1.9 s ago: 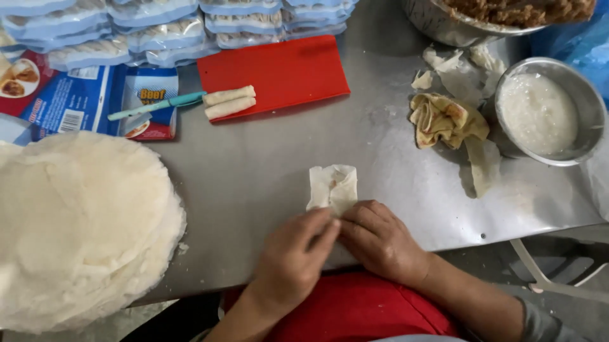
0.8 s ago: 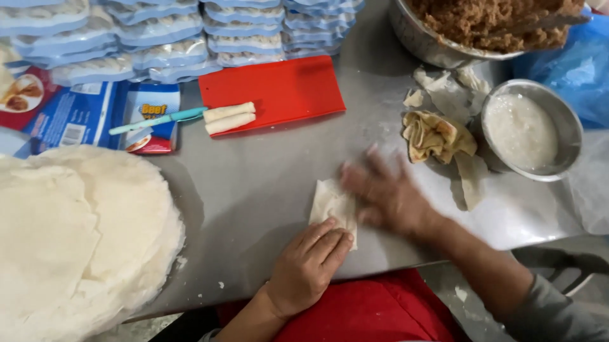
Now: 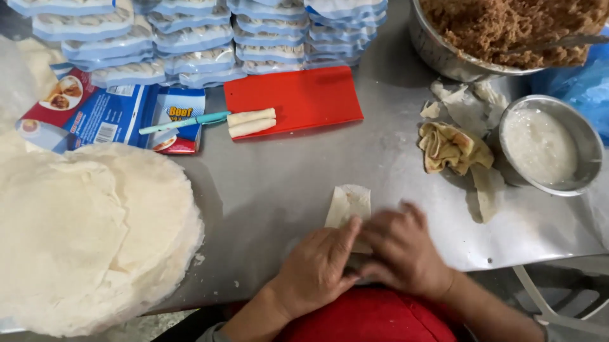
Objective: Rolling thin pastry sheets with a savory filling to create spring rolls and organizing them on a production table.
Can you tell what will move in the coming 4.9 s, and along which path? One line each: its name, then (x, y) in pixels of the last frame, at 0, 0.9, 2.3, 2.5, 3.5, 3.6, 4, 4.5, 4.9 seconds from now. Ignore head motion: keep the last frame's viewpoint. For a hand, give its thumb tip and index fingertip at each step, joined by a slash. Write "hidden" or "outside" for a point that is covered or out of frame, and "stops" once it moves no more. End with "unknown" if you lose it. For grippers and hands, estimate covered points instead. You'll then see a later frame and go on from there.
spring roll in thin pastry wrapper: (348, 217) (349, 214) (352, 184) (332, 178) (247, 105) stops
spring roll in thin pastry wrapper: hidden hidden hidden hidden hidden hidden hidden (303, 182) (321, 193)
left hand: (361, 271)/(357, 223) (342, 230)/(339, 225) (345, 189)/(348, 176) (331, 181)/(333, 161) (214, 171)/(146, 146) (142, 197)/(79, 186) (62, 212)/(57, 210) (338, 233)/(334, 198) (337, 250)/(351, 234)
right hand: (360, 272)/(358, 231) (355, 234)/(352, 226) (362, 191)/(354, 175) (345, 177)/(333, 173) (297, 127)/(292, 82) (322, 134)/(316, 92) (352, 169)/(338, 149) (352, 201)/(343, 193) (356, 173)/(350, 166)

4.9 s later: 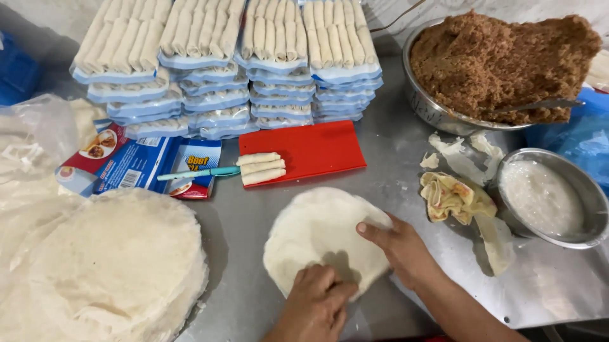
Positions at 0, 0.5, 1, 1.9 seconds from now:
spring roll in thin pastry wrapper: (326, 242) (346, 225) (356, 252) (392, 220)
left hand: (343, 303)/(357, 286) (272, 227)/(300, 220) (326, 261)/(319, 264) (160, 268)/(159, 269)
right hand: (360, 223)/(355, 216) (368, 284)/(345, 265) (329, 244)/(332, 243) (430, 186)/(408, 186)

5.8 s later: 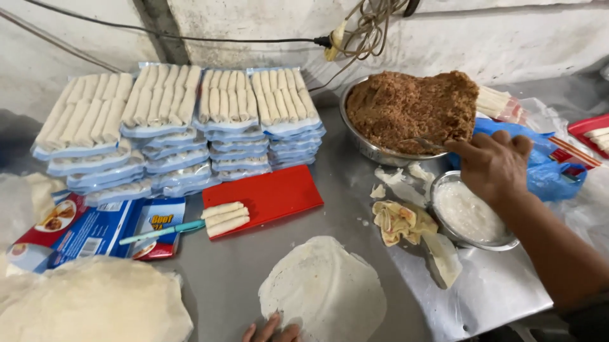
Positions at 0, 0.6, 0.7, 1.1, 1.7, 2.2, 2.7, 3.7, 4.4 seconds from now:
spring roll in thin pastry wrapper: (324, 293) (327, 300) (326, 300) (321, 301) (323, 304) (329, 267) (317, 270) (299, 302) (314, 297)
metal fork: (438, 145) (369, 281) (365, 277) (356, 292) (441, 128) (436, 180) stops
left hand: (296, 334)/(298, 330) (341, 316)/(337, 293) (340, 322)/(324, 284) (335, 328)/(323, 300) outside (296, 269)/(301, 252) (296, 287)/(291, 282) outside/(280, 320) (329, 339)/(328, 314)
right hand: (474, 155)/(445, 150) (400, 266)/(380, 270) (393, 266)/(374, 271) (386, 279)/(371, 281) (478, 147)/(468, 140) (360, 227)/(348, 226) (351, 275)/(356, 275) (333, 323)/(310, 308) (440, 243)/(446, 223)

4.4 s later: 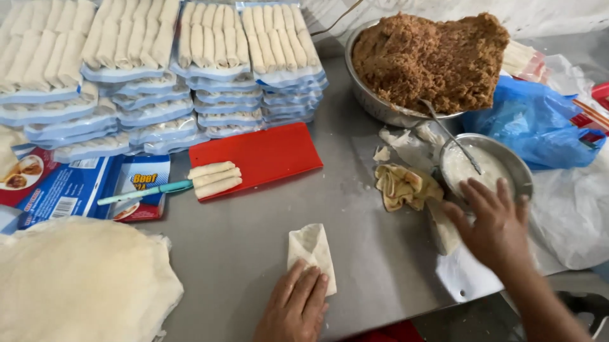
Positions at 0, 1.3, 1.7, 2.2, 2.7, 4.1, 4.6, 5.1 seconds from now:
spring roll in thin pastry wrapper: (310, 259) (311, 262) (306, 256) (308, 250) (310, 233) (211, 166) stops
round pastry sheet: (88, 283) (88, 283) (88, 283) (88, 283) (88, 283) (56, 308) (196, 294) (299, 258)
left hand: (325, 301)/(324, 277) (337, 326)/(306, 267) (301, 295)/(303, 274) (296, 257)/(296, 240) (299, 226)/(296, 214) (169, 311)/(152, 269) (180, 276)/(210, 261) (246, 252)/(256, 241)
right hand: (445, 208)/(454, 188) (328, 298)/(324, 267) (317, 267)/(308, 261) (316, 247)/(311, 243) (315, 224)/(315, 216) unknown

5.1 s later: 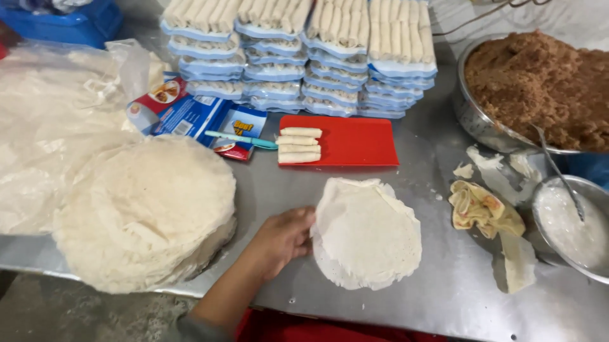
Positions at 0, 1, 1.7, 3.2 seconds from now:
round pastry sheet: (366, 233) (376, 236) (365, 244) (435, 225)
left hand: (315, 214)/(320, 210) (334, 228)/(341, 216) (325, 225)/(337, 214) (222, 178)/(230, 174)

